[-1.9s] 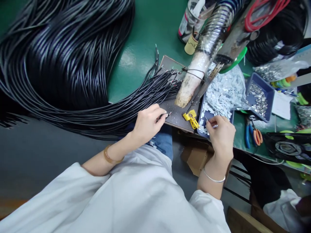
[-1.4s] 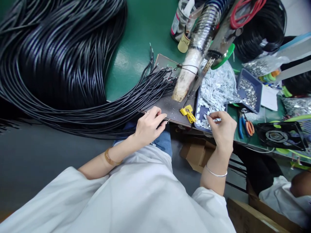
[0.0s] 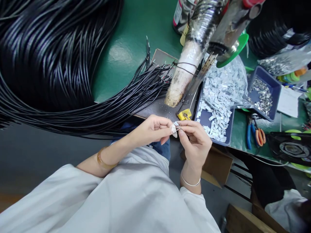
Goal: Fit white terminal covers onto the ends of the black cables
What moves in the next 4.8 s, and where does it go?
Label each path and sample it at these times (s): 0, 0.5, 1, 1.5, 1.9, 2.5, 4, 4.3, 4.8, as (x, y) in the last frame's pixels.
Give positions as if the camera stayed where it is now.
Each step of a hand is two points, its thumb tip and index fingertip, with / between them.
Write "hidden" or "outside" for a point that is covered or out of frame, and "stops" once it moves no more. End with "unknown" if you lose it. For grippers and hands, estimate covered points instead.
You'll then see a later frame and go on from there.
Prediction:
black cable: (164, 127) (164, 130) (162, 119) (161, 119) (163, 116) (163, 117) (164, 120) (163, 120) (164, 117)
white terminal cover: (177, 124) (178, 121) (181, 128) (179, 120) (180, 115) (180, 116) (179, 121) (179, 119) (181, 117)
left hand: (181, 134)/(170, 138) (175, 137)/(178, 135) (175, 124)/(170, 126) (176, 123)/(176, 124) (176, 118)/(176, 119) (175, 120)/(177, 122) (176, 124)/(174, 128) (175, 122)/(176, 126) (176, 118)/(178, 121)
right hand: (179, 131)/(177, 129) (184, 129)/(180, 129) (181, 135)/(183, 134) (181, 128)/(183, 129) (179, 125)/(179, 128) (180, 125)/(181, 126) (181, 125)/(181, 125) (183, 125)/(184, 125) (177, 122)/(179, 124)

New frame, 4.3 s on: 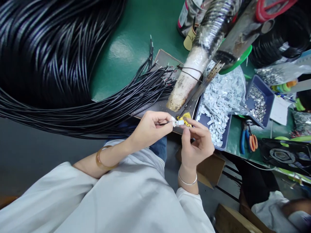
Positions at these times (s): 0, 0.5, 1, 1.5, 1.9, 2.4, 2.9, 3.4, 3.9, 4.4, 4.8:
black cable: (163, 123) (165, 120) (163, 140) hidden hidden hidden hidden hidden hidden hidden hidden
black cable: hidden hidden hidden (148, 103) (143, 101) (165, 126) (163, 128) (163, 130) (163, 133) (163, 128) (163, 125)
white terminal cover: (180, 123) (182, 121) (175, 146) hidden hidden hidden hidden hidden hidden hidden hidden
white terminal cover: hidden hidden hidden hidden hidden (196, 135) (184, 127) (185, 130) (181, 131) (183, 131) (182, 135)
left hand: (175, 126)/(176, 130) (177, 122)/(179, 125) (170, 138)/(170, 140) (148, 101)/(154, 101) (149, 115)/(150, 105) (176, 130)/(173, 132) (179, 133)/(176, 134) (178, 136)/(175, 138) (176, 138)/(172, 141) (177, 132)/(176, 132) (176, 132)/(171, 133)
right hand: (183, 130)/(184, 130) (178, 126)/(180, 128) (234, 146)/(250, 141) (209, 124)/(208, 126) (203, 119)/(203, 122) (201, 128)/(203, 131) (186, 132)/(189, 133) (189, 132)/(192, 135) (186, 132)/(188, 135) (189, 133)/(191, 136) (180, 139)/(184, 140)

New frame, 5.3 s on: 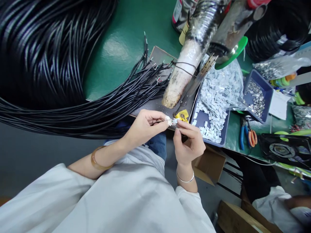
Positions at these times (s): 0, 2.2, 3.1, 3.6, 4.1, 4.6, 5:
black cable: (158, 120) (159, 137) hidden hidden hidden hidden hidden
black cable: hidden hidden (112, 88) (159, 153) (160, 124) (160, 128) (156, 130)
white terminal cover: (175, 122) (173, 137) hidden hidden hidden hidden hidden
left hand: (172, 126)/(171, 128) (164, 137)/(168, 140) (123, 78)/(116, 83) (166, 157)/(171, 160) (174, 127)/(172, 132) (174, 135)/(171, 136) (170, 136)/(172, 135)
right hand: (176, 130)/(178, 131) (243, 152)/(268, 149) (203, 123)/(205, 126) (217, 124)/(220, 130) (179, 126)/(178, 125) (176, 130)/(175, 129) (180, 128)/(179, 127)

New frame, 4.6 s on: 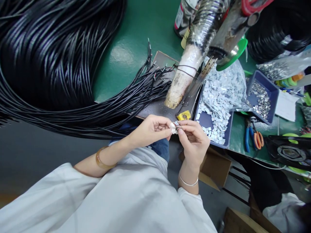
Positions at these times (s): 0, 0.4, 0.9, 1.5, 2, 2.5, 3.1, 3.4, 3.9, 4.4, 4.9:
black cable: (163, 127) (159, 129) (161, 120) (161, 118) (163, 116) (163, 117) (164, 117) (164, 117) (164, 119) (164, 135) hidden
white terminal cover: (177, 124) (178, 121) (181, 123) (180, 119) (180, 116) (181, 117) (180, 116) (181, 116) (179, 118) (180, 139) hidden
left hand: (177, 135)/(173, 135) (173, 135)/(174, 135) (176, 125)/(174, 124) (175, 123)/(175, 123) (178, 120)/(177, 119) (176, 120)/(176, 121) (176, 119)/(178, 120) (175, 119)/(178, 120) (174, 120)/(176, 123) (171, 135)/(173, 137) (152, 89)/(152, 90)
right hand: (178, 130)/(177, 129) (182, 128)/(181, 127) (179, 132)/(181, 132) (179, 128)/(181, 129) (179, 125)/(180, 124) (179, 126)/(181, 126) (180, 123)/(180, 122) (178, 123)/(180, 122) (176, 123)/(179, 124) (239, 139)/(244, 128) (204, 126)/(205, 129)

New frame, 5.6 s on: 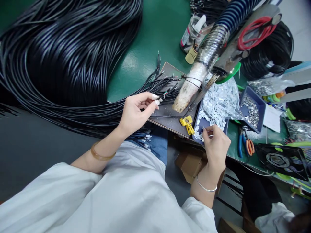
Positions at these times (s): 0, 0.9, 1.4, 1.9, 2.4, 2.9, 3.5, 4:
black cable: (150, 102) (161, 122) (174, 137) (166, 126) (169, 129) (167, 124) (167, 121) (170, 119)
white terminal cover: hidden hidden hidden (178, 124) (180, 127) (191, 126) (181, 123) (184, 121)
left hand: (161, 105)/(160, 103) (167, 123)/(169, 124) (179, 141)/(178, 143) (179, 131)/(173, 133) (182, 134)/(175, 140) (181, 132)/(180, 130) (179, 127)/(179, 128) (181, 124)/(182, 125)
right hand: (205, 130)/(205, 132) (206, 130)/(206, 133) (205, 131)/(208, 136) (180, 129)/(180, 128) (182, 132)/(181, 130) (191, 134)/(192, 132) (183, 130)/(184, 130) (183, 127)/(185, 127)

